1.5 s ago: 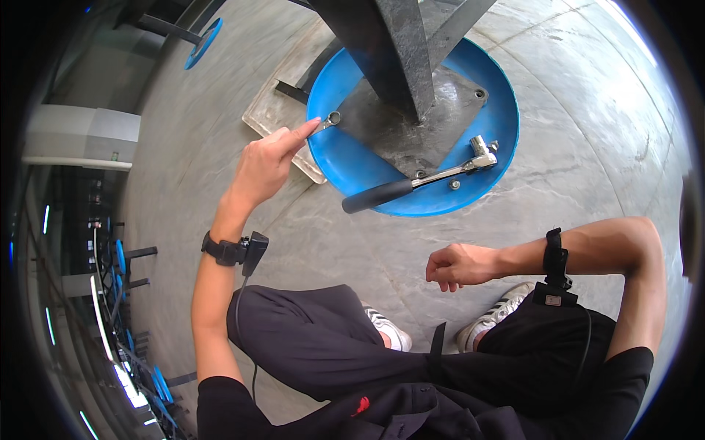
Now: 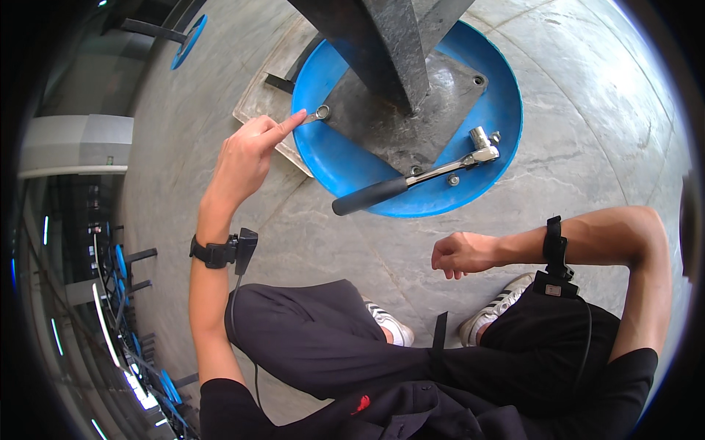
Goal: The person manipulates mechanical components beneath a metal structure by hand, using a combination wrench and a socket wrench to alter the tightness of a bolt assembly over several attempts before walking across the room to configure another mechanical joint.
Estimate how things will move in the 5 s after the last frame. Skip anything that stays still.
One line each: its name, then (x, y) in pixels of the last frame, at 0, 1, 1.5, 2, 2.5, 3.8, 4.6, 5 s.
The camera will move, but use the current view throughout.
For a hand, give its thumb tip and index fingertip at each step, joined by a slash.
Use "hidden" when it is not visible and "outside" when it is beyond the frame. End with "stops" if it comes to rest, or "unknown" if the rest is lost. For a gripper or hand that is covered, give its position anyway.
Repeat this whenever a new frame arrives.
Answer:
silver combination wrench: (293, 125) (289, 123) (296, 134) (293, 147) (282, 137) (293, 126) stops
left hand: (270, 140)/(303, 112) (268, 144)/(302, 113) (280, 157)/(311, 122) (296, 157)/(299, 109) (285, 150)/(300, 116) (293, 134)/(291, 119) (280, 137)/(294, 119) (278, 140)/(300, 120)

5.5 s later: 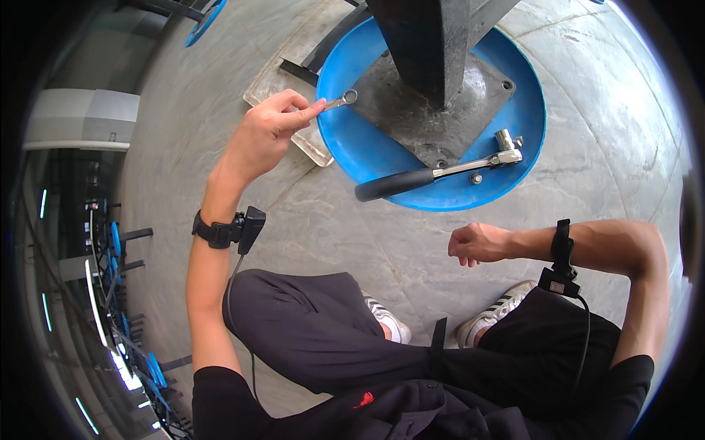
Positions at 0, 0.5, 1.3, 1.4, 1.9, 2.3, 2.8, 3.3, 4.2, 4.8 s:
silver combination wrench: (318, 109) (327, 145) (320, 136) (327, 113) (335, 102) (349, 111) (349, 118) (328, 109) (379, 96) (333, 107)
steel hex bolt: (350, 97) (351, 95) (359, 99) (359, 99) (377, 93) (385, 85) (372, 94) (371, 93) (373, 90) (374, 88)
left hand: (297, 123)/(329, 107) (336, 157)/(340, 118) (303, 138)/(308, 147) (308, 129)/(313, 120) (309, 118)/(322, 100) (329, 141)/(332, 123) (330, 157)/(351, 164) (297, 114)/(302, 130) (354, 126)/(374, 158) (306, 114)/(316, 134)
right hand: (457, 253)/(456, 257) (458, 252)/(457, 256) (429, 268)/(430, 271) (421, 263)/(424, 266) (422, 266)/(424, 269) (445, 259)/(448, 261) (438, 260)/(440, 262) (442, 260)/(442, 262) stops

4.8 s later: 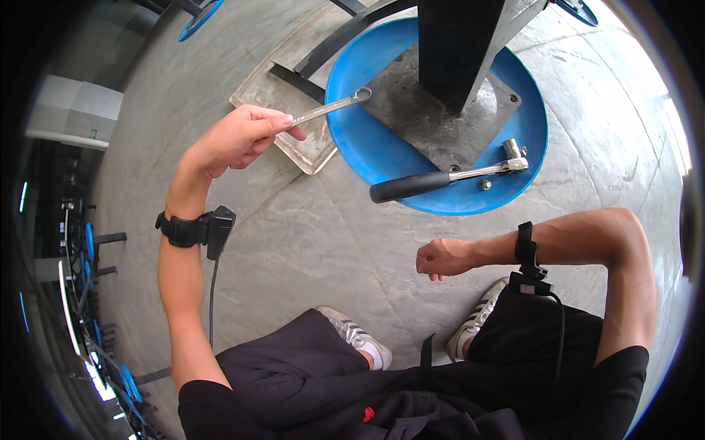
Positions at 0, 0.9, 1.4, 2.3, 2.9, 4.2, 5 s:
silver combination wrench: (319, 112) (325, 114) (323, 116) (341, 119) (321, 114) (332, 144) (321, 111)
left hand: (292, 117)/(300, 140) (294, 130)/(301, 153) (296, 126)/(291, 158) (287, 127)/(297, 157) (297, 135)/(297, 165) (333, 169)/(327, 198) (284, 116)/(286, 137)

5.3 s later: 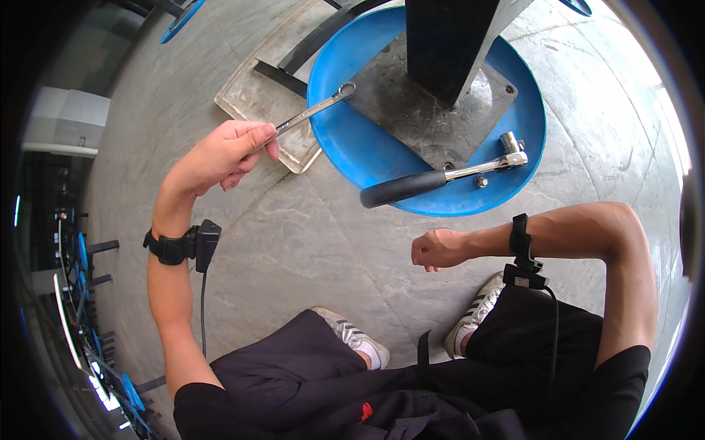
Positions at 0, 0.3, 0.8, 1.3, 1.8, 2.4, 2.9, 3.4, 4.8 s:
silver combination wrench: (307, 113) (327, 151) (334, 104) (295, 106) (306, 111) (307, 114) (347, 153) (316, 110) (315, 111)
left hand: (277, 129)/(274, 160) (341, 170)/(345, 194) (277, 114)/(277, 157) (268, 115)/(259, 149) (275, 122)/(261, 159) (287, 120)/(254, 165) (356, 149)/(370, 191) (281, 122)/(298, 117) (277, 153)/(318, 191)
right hand: (417, 261)/(420, 264) (419, 262)/(422, 264) (418, 261)/(420, 263) (420, 261)/(423, 264) (420, 261)/(423, 264) (419, 262)/(423, 264) (428, 262)/(428, 264) (434, 260)/(436, 263) (431, 258)/(431, 259)

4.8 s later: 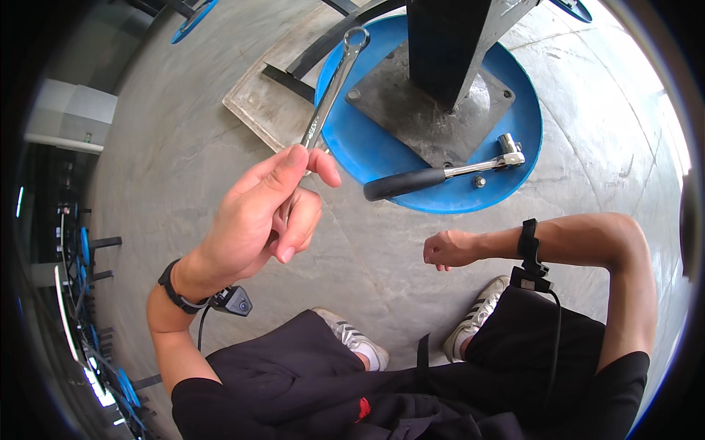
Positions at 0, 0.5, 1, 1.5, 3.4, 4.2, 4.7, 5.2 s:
silver combination wrench: (325, 108) (309, 114) (330, 142) (358, 88) (306, 109) (311, 106) (309, 102) (306, 96)
left hand: (289, 145)/(326, 183) (278, 128)/(295, 117) (339, 170)/(336, 196) (301, 118)/(310, 163) (276, 130)/(275, 141) (278, 124)/(279, 136) (278, 114)/(274, 125) (278, 107)/(273, 99)

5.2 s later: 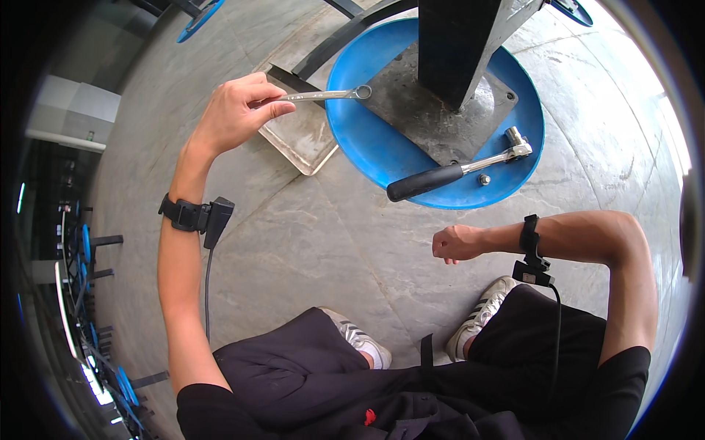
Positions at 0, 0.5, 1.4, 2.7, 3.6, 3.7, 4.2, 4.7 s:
silver combination wrench: (315, 96) (323, 94) (383, 149) (428, 101) (392, 147) (387, 150) (355, 155) (380, 160)
steel hex bolt: (362, 92) (366, 95) (365, 93) (377, 91) (367, 92) (365, 91) hidden hidden
left hand: (288, 106)/(283, 97) (291, 100)/(293, 89) (401, 161)/(413, 180) (370, 104)/(373, 87) (355, 97)/(368, 86) (355, 95)/(366, 84) (355, 89)/(368, 86) (355, 100)/(371, 87)

